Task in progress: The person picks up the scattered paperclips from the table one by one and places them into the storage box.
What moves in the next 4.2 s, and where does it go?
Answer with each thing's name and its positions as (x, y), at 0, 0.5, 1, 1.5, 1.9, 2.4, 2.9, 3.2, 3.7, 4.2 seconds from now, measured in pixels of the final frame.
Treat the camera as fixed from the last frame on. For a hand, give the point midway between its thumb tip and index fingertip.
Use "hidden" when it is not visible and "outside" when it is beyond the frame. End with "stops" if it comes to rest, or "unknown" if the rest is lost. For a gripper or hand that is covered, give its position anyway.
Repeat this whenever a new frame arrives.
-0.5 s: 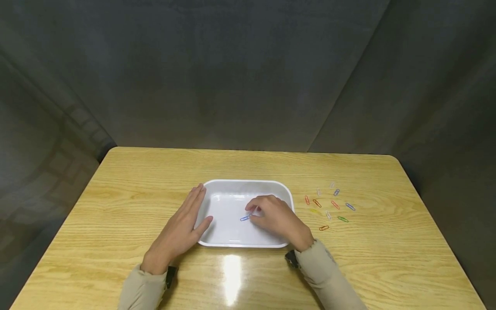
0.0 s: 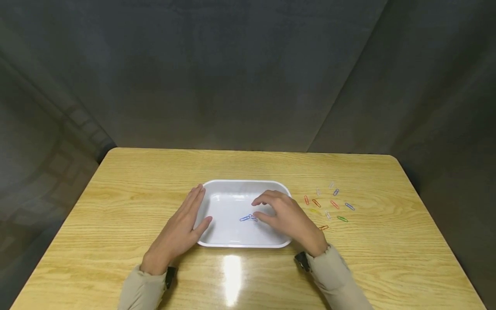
right hand: (256, 213) (270, 208) (284, 207) (299, 209) (310, 212) (320, 216) (327, 225) (329, 227) (326, 231) (328, 235)

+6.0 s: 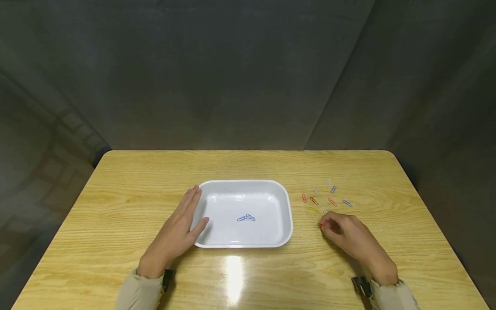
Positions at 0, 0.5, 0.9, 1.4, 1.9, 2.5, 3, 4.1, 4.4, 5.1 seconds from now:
red paperclip: (320, 226) (313, 215) (302, 208) (284, 205) (265, 205) (253, 206) (249, 210) stops
right hand: (326, 229) (320, 219) (309, 212) (293, 209) (271, 208) (259, 210) (256, 213) (257, 209) (261, 206) (280, 202)

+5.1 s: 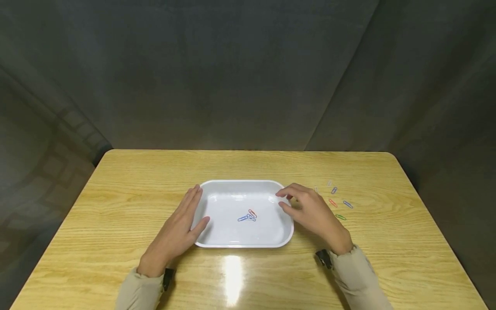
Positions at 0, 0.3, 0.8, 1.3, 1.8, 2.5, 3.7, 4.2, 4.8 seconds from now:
right hand: (282, 202) (289, 202) (301, 203) (312, 207) (314, 210) (315, 210) (316, 213) (315, 214) (313, 211)

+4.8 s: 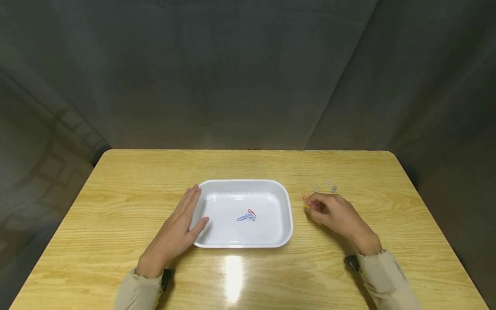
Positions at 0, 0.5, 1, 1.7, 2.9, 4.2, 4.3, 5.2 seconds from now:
yellow paperclip: (307, 206) (301, 203) (290, 202) (267, 201) (244, 211) stops
right hand: (313, 210) (306, 207) (296, 204) (272, 205) (248, 213) (250, 212) (251, 211) (288, 200)

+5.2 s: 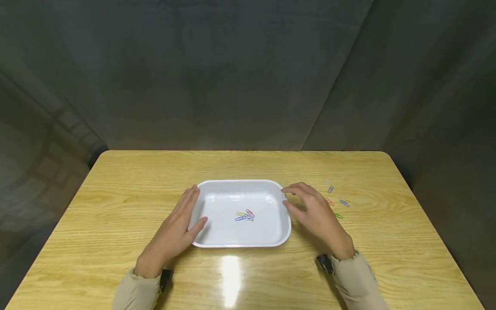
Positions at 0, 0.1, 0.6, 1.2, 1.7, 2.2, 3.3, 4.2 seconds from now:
white paperclip: (323, 213) (323, 213) (323, 213) (323, 213) (323, 213) (323, 217) (323, 222) (307, 210)
right hand: (286, 199) (290, 200) (309, 205) (324, 213) (326, 218) (326, 223) (327, 226) (311, 214)

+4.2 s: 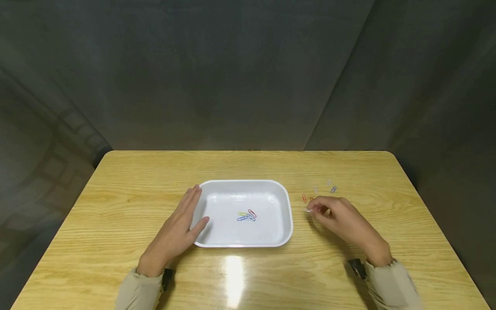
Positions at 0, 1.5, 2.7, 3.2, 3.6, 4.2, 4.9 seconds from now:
white paperclip: (308, 210) (259, 208) (250, 214) stops
right hand: (313, 214) (262, 210) (255, 214) (255, 215) (256, 212) (271, 203) (298, 205)

